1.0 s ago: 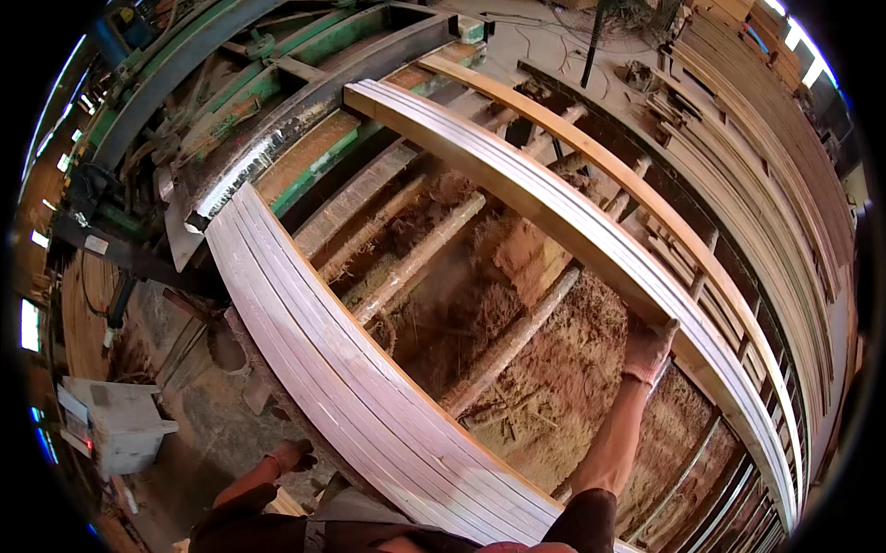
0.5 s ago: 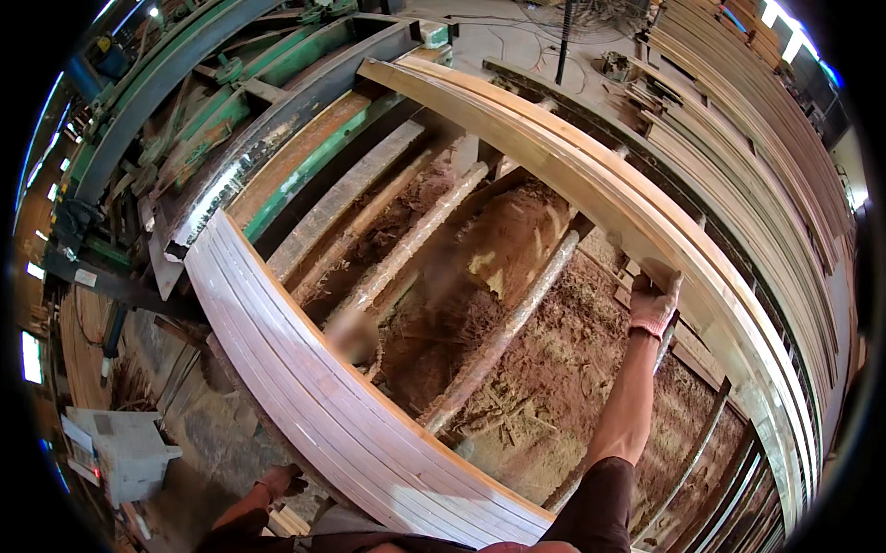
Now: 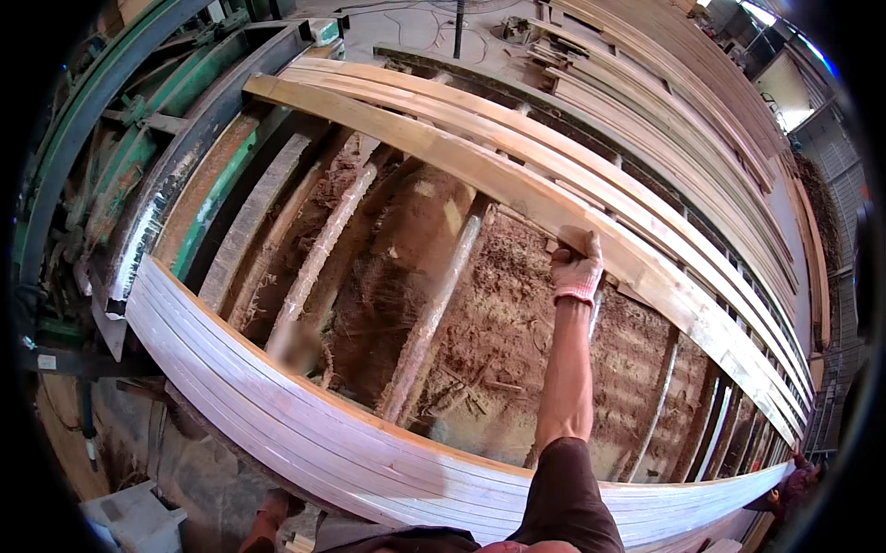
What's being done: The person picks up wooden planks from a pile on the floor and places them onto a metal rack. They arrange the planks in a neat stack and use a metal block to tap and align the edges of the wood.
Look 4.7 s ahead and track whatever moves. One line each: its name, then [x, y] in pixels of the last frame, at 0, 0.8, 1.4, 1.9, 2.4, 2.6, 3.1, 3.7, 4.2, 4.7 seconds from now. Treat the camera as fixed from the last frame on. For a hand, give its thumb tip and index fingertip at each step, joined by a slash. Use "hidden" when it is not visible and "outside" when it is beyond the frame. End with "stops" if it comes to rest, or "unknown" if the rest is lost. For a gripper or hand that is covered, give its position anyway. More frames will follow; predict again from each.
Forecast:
first bunch of long white-edged wooden planks: [554, 191] [567, 298] [528, 220] [443, 218] stops
small bunch of long white-edged wooden planks: [371, 430] [371, 430] [371, 430] [371, 430] [375, 423] [398, 384] [486, 333] [528, 308] [545, 268] [539, 280]
single long wooden plank: [363, 447] [363, 447] [363, 447] [363, 447] [363, 447] [371, 416] [443, 430] stops
left hand: [297, 498]/[293, 498] [314, 480]/[309, 464] [294, 486]/[300, 488] [310, 504]/[312, 502] [317, 497]/[328, 502] [309, 496]/[319, 501] [307, 473]/[315, 486] [319, 479]/[317, 464] [290, 466]/[300, 469] [296, 467]/[303, 471]
right hand: [597, 231]/[586, 231] [571, 294]/[554, 298] [586, 255]/[577, 260] [528, 289]/[513, 307] [464, 424]/[470, 441] [486, 392]/[478, 412] [517, 408]/[511, 405] [553, 340]/[530, 340] [565, 299]/[553, 302] [533, 343]/[530, 347]

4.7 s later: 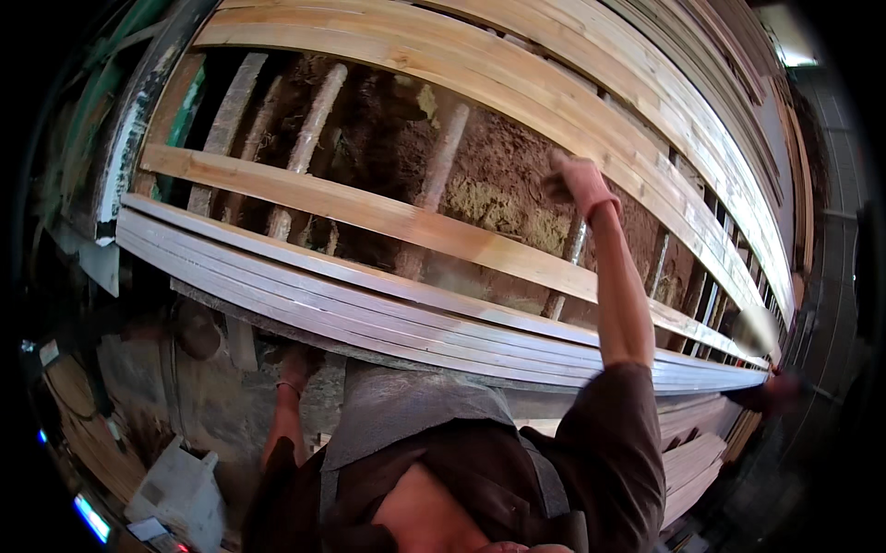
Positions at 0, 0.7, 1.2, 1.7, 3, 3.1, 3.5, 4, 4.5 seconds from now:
small bunch of long white-edged wooden planks: [540, 108] [617, 155] stops
single long wooden plank: [464, 241] [413, 258] [443, 245] [486, 106] [606, 176] stops
bunch of five long white-edged wooden planks: [436, 332] [436, 332] [436, 332] [436, 332] [524, 262] [520, 259] [528, 259] [465, 203] [411, 165]
left hand: [313, 344]/[319, 346] [317, 346]/[328, 352] [317, 340]/[329, 349] [315, 354]/[327, 357] [339, 235]/[348, 237] [308, 216]/[322, 213] [299, 191]/[326, 175] [274, 202]/[320, 170] [324, 155]/[365, 144]
right hand: [545, 156]/[540, 165] [496, 297]/[516, 281] [497, 251]/[524, 252] [532, 156]/[551, 155] [487, 323]/[476, 322] [507, 306]/[494, 302] [523, 298]/[515, 280] [537, 267]/[526, 256] [572, 268]/[562, 230]

